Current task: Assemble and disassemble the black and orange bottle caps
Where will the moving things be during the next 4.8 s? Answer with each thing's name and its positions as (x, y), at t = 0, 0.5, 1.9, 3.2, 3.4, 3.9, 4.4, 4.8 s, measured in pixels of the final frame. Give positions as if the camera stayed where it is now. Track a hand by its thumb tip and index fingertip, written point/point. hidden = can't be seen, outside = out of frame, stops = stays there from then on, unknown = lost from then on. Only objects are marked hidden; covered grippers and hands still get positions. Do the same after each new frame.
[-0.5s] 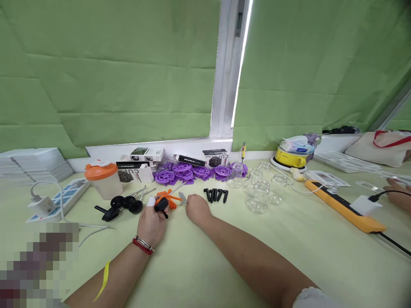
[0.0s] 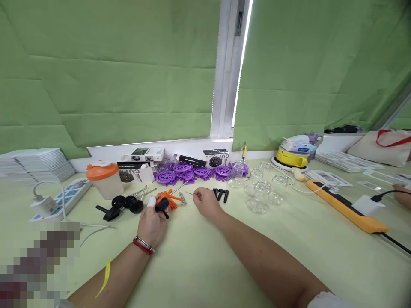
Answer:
black cap assembly with orange lever: (162, 205) (183, 216) (190, 224) (185, 224) (186, 219) (191, 222) (184, 213) (182, 210)
small metal pin: (190, 193) (209, 182) (187, 209) hidden hidden hidden hidden hidden
left hand: (155, 196)/(164, 196) (178, 203)/(187, 205) (186, 209)/(196, 215) (183, 207)/(190, 210) (182, 205)/(188, 202) (188, 213)/(196, 219) (189, 212)/(190, 205) (189, 210)/(187, 203)
right hand: (195, 197)/(193, 199) (212, 188)/(209, 184) (188, 206)/(186, 205) (184, 223)/(182, 222) (187, 227)/(178, 218) (195, 221)/(185, 224) (219, 187)/(222, 188) (230, 197)/(229, 195)

